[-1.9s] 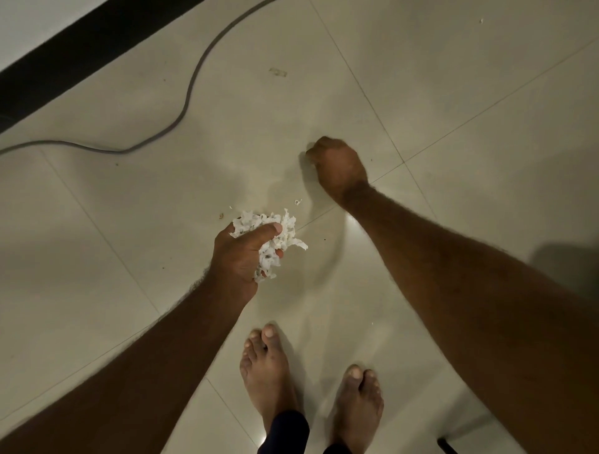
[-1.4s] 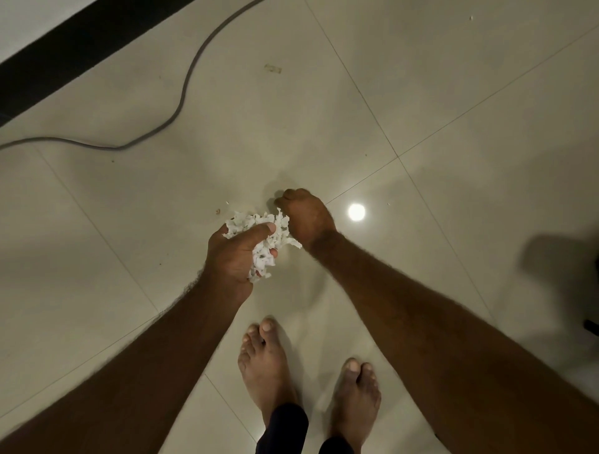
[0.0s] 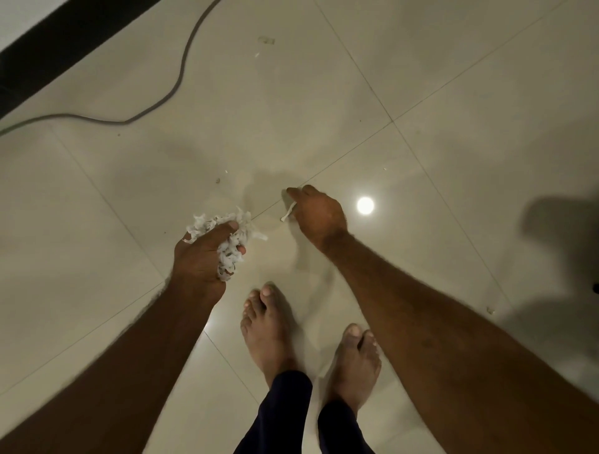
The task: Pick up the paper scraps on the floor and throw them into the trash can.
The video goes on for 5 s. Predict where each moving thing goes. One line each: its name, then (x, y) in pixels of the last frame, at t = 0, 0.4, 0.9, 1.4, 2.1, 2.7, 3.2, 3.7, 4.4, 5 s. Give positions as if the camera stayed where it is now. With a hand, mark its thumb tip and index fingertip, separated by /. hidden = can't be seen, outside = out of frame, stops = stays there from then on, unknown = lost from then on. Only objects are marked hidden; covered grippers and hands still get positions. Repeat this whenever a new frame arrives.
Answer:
large bunch of white paper scraps: (227, 240) (236, 235) (252, 231) (288, 241) (421, 271) hidden hidden hidden hidden hidden
small bunch of white paper scraps: (289, 212) (285, 214) (307, 209) (363, 247) (483, 299) hidden hidden hidden hidden hidden
left hand: (235, 225)/(234, 227) (247, 217)/(245, 220) (264, 213)/(254, 213) (301, 227)/(297, 233) (449, 265)/(434, 248) unknown
right hand: (299, 212)/(290, 191) (305, 214)/(289, 204) (313, 218)/(304, 206) (368, 239)/(364, 237) (485, 280)/(484, 257) unknown

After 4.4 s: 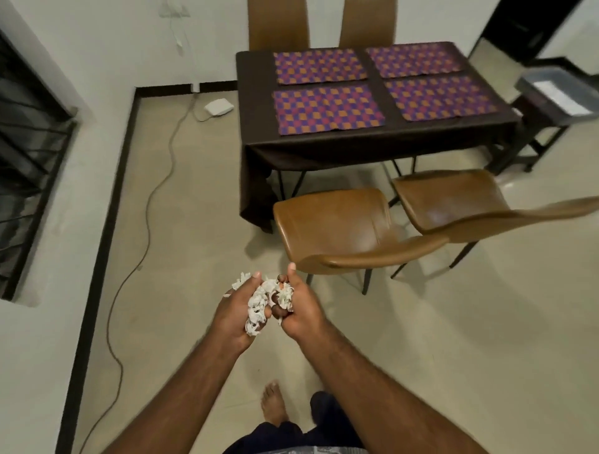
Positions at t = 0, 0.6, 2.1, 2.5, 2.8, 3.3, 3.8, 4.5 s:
large bunch of white paper scraps: (259, 301) (393, 314) outside outside outside (567, 103) (526, 68) (481, 42)
small bunch of white paper scraps: hidden hidden outside outside outside outside (571, 37) (514, 14)
left hand: (263, 276)/(270, 283) (449, 297)/(446, 307) outside outside outside outside (556, 26)/(559, 33) (503, 3)/(505, 9)
right hand: (284, 264)/(276, 282) (450, 294)/(421, 300) outside outside outside outside (566, 31)/(568, 32) (511, 7)/(511, 10)

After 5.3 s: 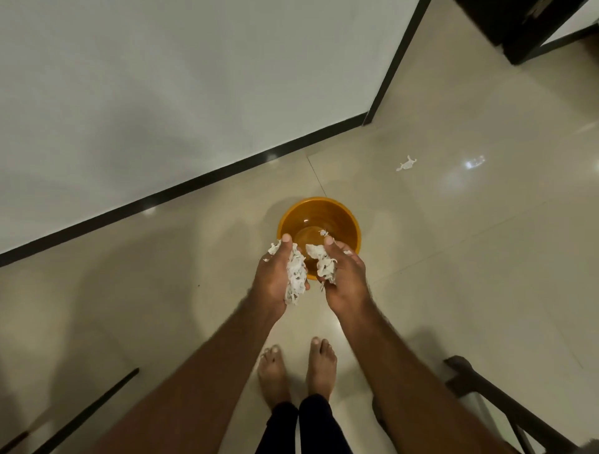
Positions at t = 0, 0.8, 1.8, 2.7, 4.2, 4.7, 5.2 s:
large bunch of white paper scraps: (295, 271) (320, 245) stops
single torn white paper scrap: (406, 165) (406, 165) (406, 165) (406, 165) (376, 181) (356, 200) (322, 234)
left hand: (290, 236)/(305, 249) (315, 231)/(307, 227) (297, 250)/(298, 236) (335, 232)/(329, 218) (330, 204)/(331, 202) (307, 226)/(308, 221) (320, 244)/(320, 229)
right hand: (323, 241)/(323, 242) (332, 219)/(324, 229) (335, 242)/(330, 243) (396, 213)/(399, 207) (383, 185)/(379, 183) (361, 205)/(357, 201) (328, 240)/(331, 222)

